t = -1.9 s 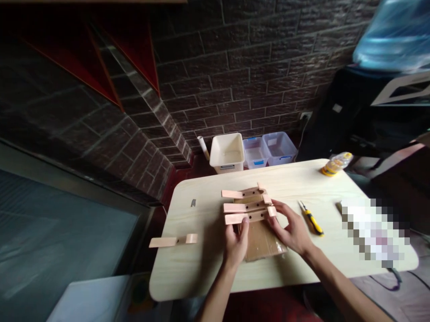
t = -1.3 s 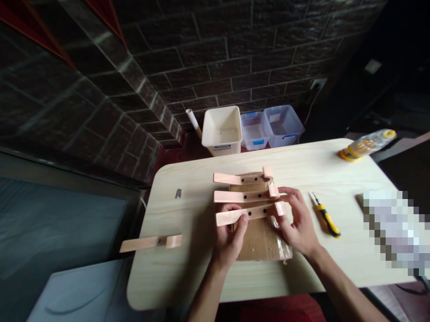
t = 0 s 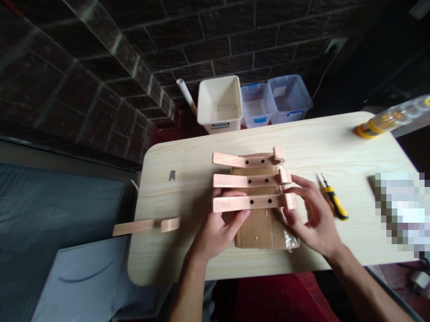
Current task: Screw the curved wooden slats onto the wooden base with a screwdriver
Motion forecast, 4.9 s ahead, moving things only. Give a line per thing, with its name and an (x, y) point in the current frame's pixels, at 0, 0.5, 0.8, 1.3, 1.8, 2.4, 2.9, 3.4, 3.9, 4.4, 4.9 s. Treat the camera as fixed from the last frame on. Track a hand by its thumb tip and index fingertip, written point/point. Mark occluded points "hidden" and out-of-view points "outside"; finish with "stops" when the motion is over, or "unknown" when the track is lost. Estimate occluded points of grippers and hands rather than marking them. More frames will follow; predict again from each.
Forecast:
left hand: (246, 210)/(244, 199) (246, 212)/(244, 199) (245, 212)/(244, 199) (245, 212)/(244, 199) (246, 212)/(244, 199) (246, 212)/(245, 198) (246, 212)/(245, 198) (246, 211)/(244, 197) (245, 212)/(243, 199) (246, 217)/(239, 195) (196, 215)/(216, 185)
right hand: (284, 211)/(285, 195) (285, 210)/(285, 196) (285, 209)/(285, 196) (285, 209)/(285, 195) (285, 209)/(285, 195) (285, 209)/(285, 195) (285, 209)/(286, 195) (285, 210)/(285, 195) (284, 209)/(284, 195) (284, 218)/(285, 192) (315, 209)/(301, 182)

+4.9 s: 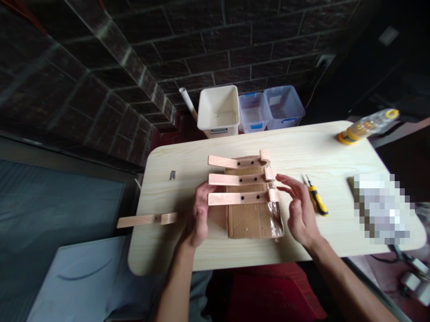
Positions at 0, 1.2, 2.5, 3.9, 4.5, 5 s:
yellow and black screwdriver: (316, 196) hidden hidden (330, 201) (351, 195) (326, 203)
right hand: (293, 202)/(283, 180) (310, 187)/(307, 178) (308, 177)/(303, 171) (332, 193)/(319, 178) (338, 183)/(315, 184) (307, 200)/(290, 191)

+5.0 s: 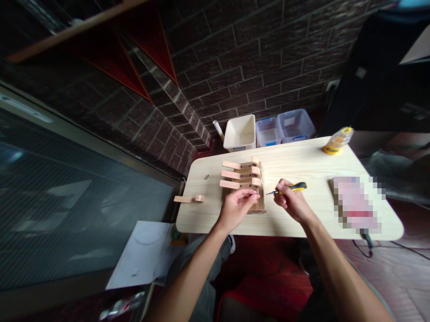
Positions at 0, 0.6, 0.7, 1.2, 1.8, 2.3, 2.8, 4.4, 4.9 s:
small metal screw: (259, 194) (264, 198) (264, 198) (266, 197) (267, 197) (266, 197) (269, 195) (265, 195) (263, 194)
left hand: (260, 196)/(257, 195) (266, 200)/(262, 201) (266, 200)/(262, 201) (267, 198)/(264, 198) (269, 199)/(264, 198) (268, 199)/(264, 199) (269, 199)/(267, 195) (265, 200)/(264, 196) (262, 199)/(261, 191)

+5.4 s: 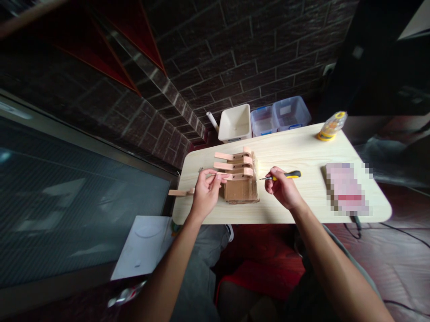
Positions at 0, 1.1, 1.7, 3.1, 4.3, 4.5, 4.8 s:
left hand: (222, 176)/(218, 175) (219, 173)/(220, 170) (226, 168)/(228, 166) (234, 174)/(238, 174) (237, 176)/(240, 175) (231, 173)/(233, 172) (208, 166)/(209, 161)

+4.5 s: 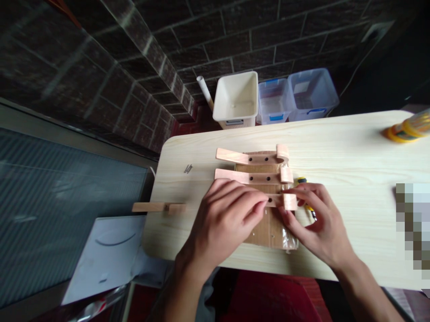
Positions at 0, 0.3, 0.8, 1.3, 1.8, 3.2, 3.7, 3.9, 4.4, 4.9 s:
curved wooden slat: (258, 199) (254, 198) (253, 196) (250, 196) (252, 195) (249, 197) stops
small metal screw: hidden (219, 176) (210, 194) (187, 190) (197, 195) (193, 191) (191, 192) (188, 192) stops
left hand: (258, 203)/(265, 206) (211, 188)/(215, 181) (200, 201)/(196, 199) (184, 189)/(185, 189) (193, 193)/(196, 196) (191, 192)/(189, 189) (190, 193)/(188, 190) (187, 193)/(185, 190) stops
right hand: (284, 211)/(285, 197) (285, 211)/(284, 195) (286, 221)/(295, 197) (283, 214)/(291, 194) (284, 214)/(284, 199) (288, 215)/(288, 194) (289, 215)/(288, 193) (289, 216)/(289, 195) stops

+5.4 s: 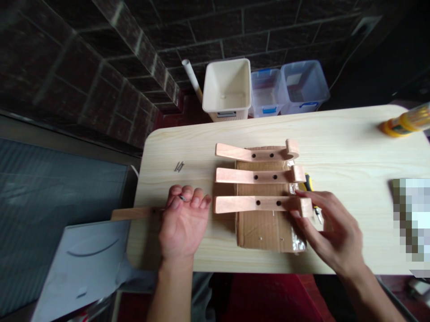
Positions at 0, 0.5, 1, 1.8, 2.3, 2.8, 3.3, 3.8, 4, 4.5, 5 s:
small metal screw: (182, 198) (183, 197) (183, 198) (246, 202) (282, 204) hidden hidden hidden hidden (280, 202) hidden
left hand: (182, 200)/(176, 195) (183, 200)/(178, 195) (183, 201)/(178, 195) (264, 222)/(283, 219) (275, 211)/(286, 209) (274, 209)/(285, 206) (273, 210)/(286, 207) (274, 210)/(286, 207) (274, 210)/(287, 207) (275, 208)/(279, 196) (273, 208)/(284, 204)

